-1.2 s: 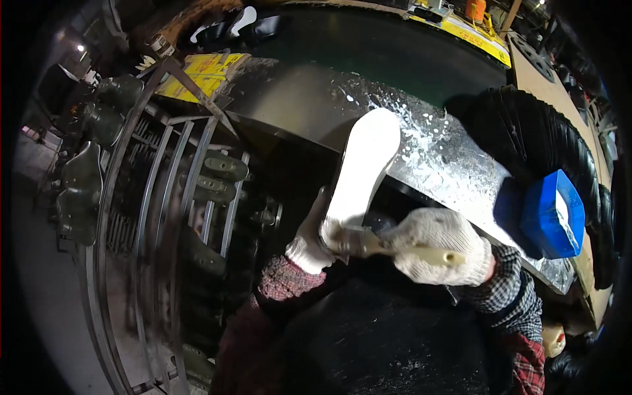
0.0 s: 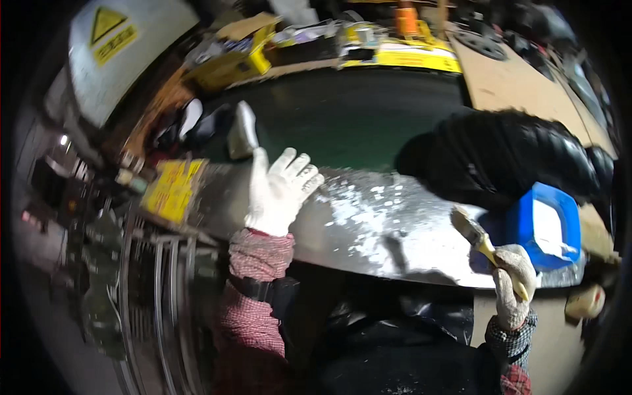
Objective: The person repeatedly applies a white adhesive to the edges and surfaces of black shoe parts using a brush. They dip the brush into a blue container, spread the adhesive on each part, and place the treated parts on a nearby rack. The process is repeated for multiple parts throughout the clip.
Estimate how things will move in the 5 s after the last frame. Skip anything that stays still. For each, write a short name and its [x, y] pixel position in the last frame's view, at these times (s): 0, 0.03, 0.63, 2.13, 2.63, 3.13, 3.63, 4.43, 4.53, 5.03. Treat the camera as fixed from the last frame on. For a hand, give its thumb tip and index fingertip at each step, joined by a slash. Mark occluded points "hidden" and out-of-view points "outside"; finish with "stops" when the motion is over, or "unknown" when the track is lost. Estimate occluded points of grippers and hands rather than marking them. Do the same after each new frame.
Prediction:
wooden-handled paint brush: [487, 247] [489, 246] [549, 272] [409, 232] [349, 339] [471, 248] [430, 233] [397, 254] [388, 258] [392, 284]
black shoe upper: hidden hidden [457, 159] [303, 252] [335, 232] [332, 264] [337, 278] [219, 127] stops
left hand: [260, 153]/[297, 156] [285, 140]/[318, 148] [431, 138]/[433, 151] [307, 272]/[302, 247] [319, 248]/[318, 252] [338, 278]/[344, 253] [332, 288]/[333, 258] [219, 323]/[216, 318] [218, 343]/[214, 342] [228, 342]/[235, 332]
right hand: [494, 278]/[496, 259] [498, 278]/[500, 259] [552, 299]/[556, 284] [410, 224]/[406, 210] [372, 348]/[366, 325] [474, 271]/[470, 256] [426, 257]/[426, 233] [415, 264]/[415, 252] [406, 264]/[405, 254] [402, 293]/[405, 279]

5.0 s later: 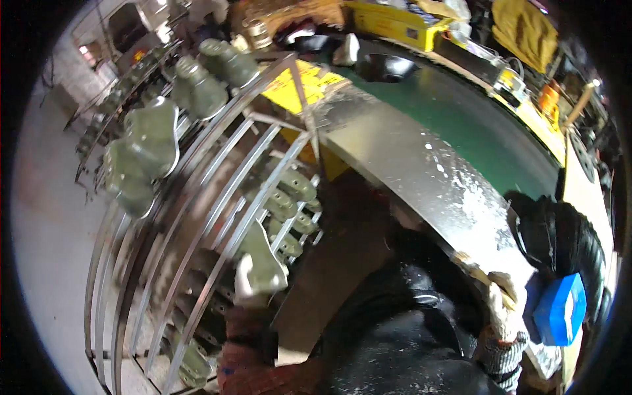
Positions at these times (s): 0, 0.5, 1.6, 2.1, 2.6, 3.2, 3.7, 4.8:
wooden-handled paint brush: [482, 276] [590, 313] [476, 282] [480, 253] [459, 281] [519, 273] [554, 340] [559, 272]
green shoe last with white insole: [261, 259] [404, 211] [406, 243] [415, 229] [402, 234] [384, 116] [402, 65] [402, 65]
black shoe upper: hidden [527, 232] [527, 232] [527, 232] [527, 232] [527, 232] [527, 232] [418, 211]
left hand: [267, 260]/[276, 253] [430, 271]/[456, 243] [376, 241]/[414, 259] [392, 230]/[429, 243] [378, 236]/[415, 249] [371, 127]/[380, 137] [532, 210]/[525, 219] [421, 240]/[427, 223]
right hand: [489, 286]/[491, 278] [590, 319]/[592, 312] [493, 270]/[487, 267] [480, 268]/[474, 263] [479, 286]/[473, 277] [514, 291]/[522, 277] [547, 355]/[554, 346] [558, 286]/[561, 273]

